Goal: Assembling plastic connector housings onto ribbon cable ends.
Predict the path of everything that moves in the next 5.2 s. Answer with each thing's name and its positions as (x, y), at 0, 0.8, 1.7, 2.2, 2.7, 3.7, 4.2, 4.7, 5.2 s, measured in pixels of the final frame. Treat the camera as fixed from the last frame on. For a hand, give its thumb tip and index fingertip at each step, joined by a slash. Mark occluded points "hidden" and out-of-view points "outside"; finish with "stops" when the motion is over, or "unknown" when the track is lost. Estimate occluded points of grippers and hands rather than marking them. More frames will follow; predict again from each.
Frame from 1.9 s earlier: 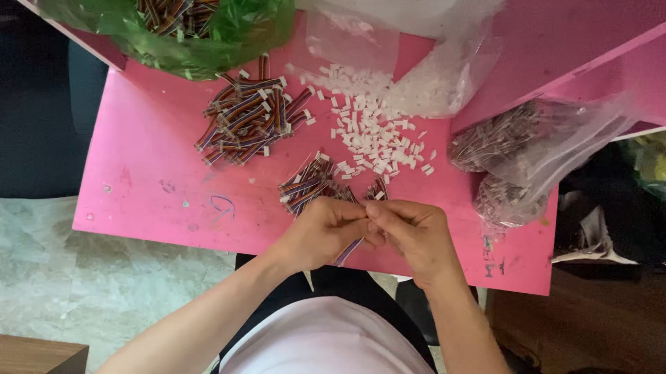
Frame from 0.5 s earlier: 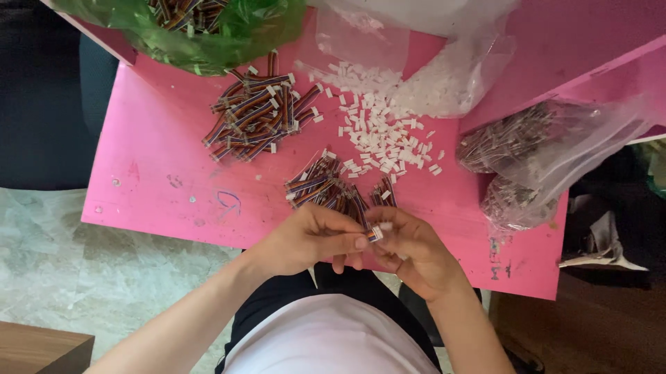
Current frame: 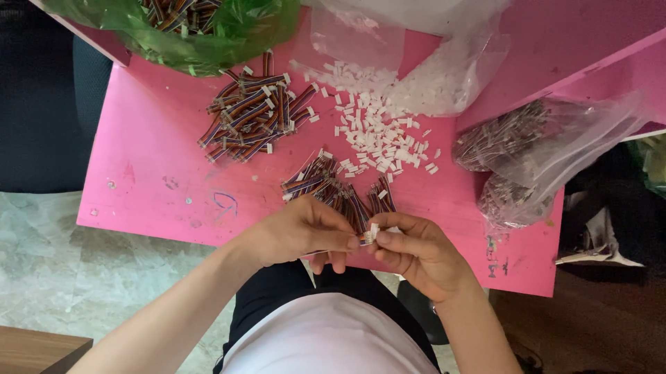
multicolored ribbon cable: (354, 244) (352, 241) (356, 232) (355, 218) (351, 223) (286, 111) stops
multicolored ribbon cable: hidden hidden hidden hidden hidden (380, 211) (387, 203) (375, 205) (360, 241)
white connector housing: (374, 230) (372, 233) (367, 232) (368, 219) (362, 222) hidden hidden hidden hidden
left hand: (353, 245)/(351, 256) (353, 239)/(353, 250) (354, 239)/(346, 247) (359, 227)/(358, 225) (348, 227)/(344, 228) (352, 214)/(353, 206) (385, 218)/(391, 221) (378, 217)/(391, 212) (367, 219)/(382, 222)
right hand: (387, 234)/(374, 222) (387, 233)/(374, 223) (378, 235)/(371, 223) (369, 232)/(367, 217) (363, 233)/(361, 221) (408, 217)/(409, 222) (405, 225)/(399, 242) (381, 242)/(372, 250) (407, 217)/(383, 218)

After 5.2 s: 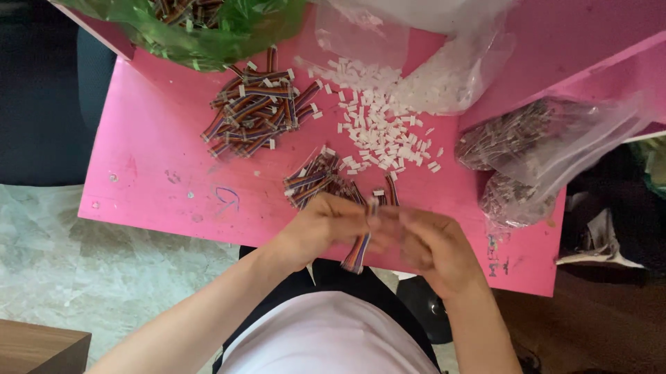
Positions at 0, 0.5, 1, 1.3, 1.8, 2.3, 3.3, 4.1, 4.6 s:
multicolored ribbon cable: (362, 239) (363, 246) (356, 251) (348, 230) (357, 244) (358, 246) (361, 237) stops
white connector housing: hidden hidden hidden (391, 223) (383, 236) (379, 237) stops
left hand: (369, 217)/(384, 221) (381, 240)/(391, 242) (380, 229)/(388, 241) (365, 214)/(375, 221) (366, 237)/(376, 244) (362, 244)/(369, 253) (364, 236)/(359, 243) (367, 240)/(361, 250) (368, 240)/(361, 249)
right hand: (408, 216)/(385, 217) (402, 220)/(389, 223) (389, 212)/(380, 214) (405, 211)/(380, 203) (395, 227)/(383, 217) (393, 238)/(377, 227) stops

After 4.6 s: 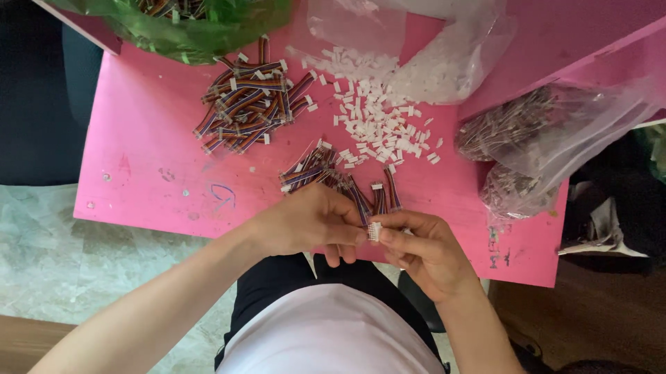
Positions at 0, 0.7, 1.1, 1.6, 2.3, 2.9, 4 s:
multicolored ribbon cable: (357, 234) (356, 223) (353, 224) (293, 157) (250, 114) stops
multicolored ribbon cable: (380, 204) (380, 204) (380, 204) (380, 204) (378, 204) (377, 217) (375, 236)
left hand: (364, 239)/(358, 247) (352, 227)/(349, 229) (351, 231)/(349, 229) (306, 176)/(313, 165) (379, 220)/(381, 227) (368, 189)/(373, 200) (389, 215)/(400, 219)
right hand: (387, 234)/(376, 223) (371, 231)/(371, 219) (368, 235)/(365, 223) (396, 202)/(390, 199) (395, 218)/(393, 222) (377, 233)/(366, 242) (419, 205)/(398, 215)

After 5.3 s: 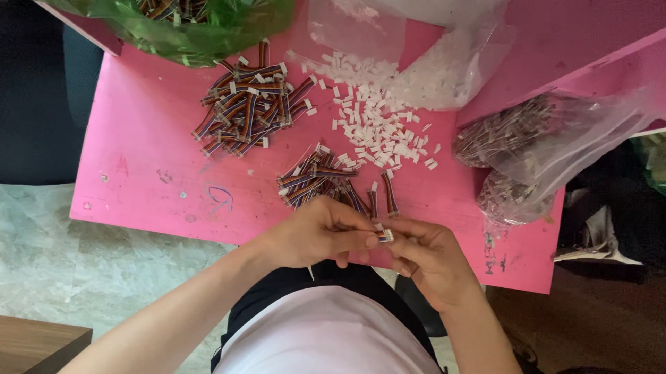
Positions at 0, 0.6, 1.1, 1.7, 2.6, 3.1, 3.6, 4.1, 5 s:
multicolored ribbon cable: (366, 239) (366, 238) (362, 231) (367, 233) (376, 230) (375, 223) (366, 219) (259, 111) (256, 119)
multicolored ribbon cable: (389, 193) (389, 193) (389, 193) (389, 193) (389, 193) (389, 193) (389, 193) (389, 193) (366, 210)
left hand: (374, 241)/(374, 251) (367, 242)/(364, 251) (362, 240)/(360, 244) (360, 223)/(359, 235) (371, 228)/(366, 228) (372, 226)/(373, 226) (364, 227)/(361, 226) (281, 131)/(263, 91) (365, 178)/(380, 181)
right hand: (392, 246)/(381, 227) (396, 237)/(384, 223) (383, 236)/(381, 225) (399, 233)/(391, 220) (395, 231)/(391, 219) (388, 230)/(385, 221) (376, 229)/(374, 216) (391, 214)/(405, 212) (367, 243)/(365, 247)

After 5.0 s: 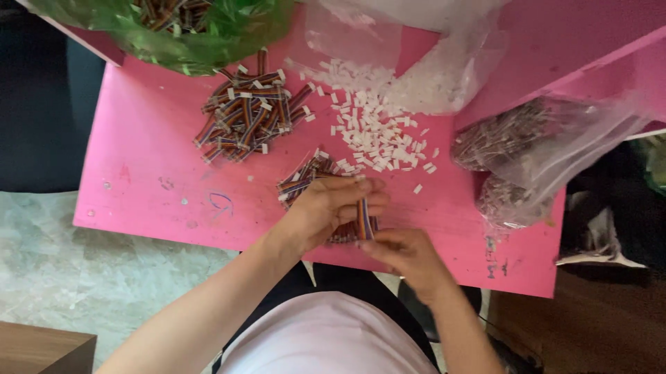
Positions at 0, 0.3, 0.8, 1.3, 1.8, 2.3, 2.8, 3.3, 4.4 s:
multicolored ribbon cable: (364, 215) (352, 245) (344, 229) (358, 246) (356, 245) (353, 244) (353, 235) (359, 233) (266, 127)
white connector housing: hidden hidden (391, 223) (373, 234) (377, 238) (373, 237) (366, 233) (373, 225) hidden
left hand: (362, 183)/(378, 186) (379, 230)/(386, 233) (357, 215)/(365, 225) (364, 244)/(371, 251) (358, 241)/(359, 250) (357, 245)/(354, 255) (350, 241)/(347, 250) (351, 228)/(350, 237) (291, 148)/(298, 141)
right hand: (366, 248)/(364, 252) (380, 211)/(375, 209) (388, 225)/(375, 210) (382, 243)/(361, 226) (392, 237)/(376, 230) (387, 237)/(374, 229) (368, 244)/(365, 231) (381, 232)/(374, 221) (399, 208)/(393, 205)

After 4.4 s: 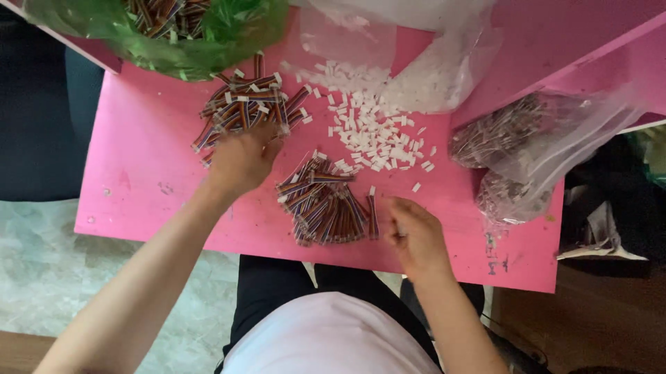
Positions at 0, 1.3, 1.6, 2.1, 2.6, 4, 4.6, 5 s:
multicolored ribbon cable: (260, 130) (231, 142) stops
multicolored ribbon cable: (373, 214) (350, 243) (343, 229) (332, 229) (353, 237) (353, 248) (350, 240) (354, 239)
left hand: (286, 149)/(292, 143) (365, 226)/(373, 234) (360, 208)/(368, 219) (348, 213)/(359, 220) (363, 231)/(374, 232) (358, 247)/(357, 256) (354, 238)/(350, 245) (360, 237)/(354, 244)
right hand: (395, 207)/(389, 204) (377, 206)/(363, 208) (396, 197)/(387, 209) (375, 184)/(377, 180) (385, 228)/(372, 222) (387, 246)/(376, 235) (374, 243)/(370, 231) (383, 235)/(377, 229)

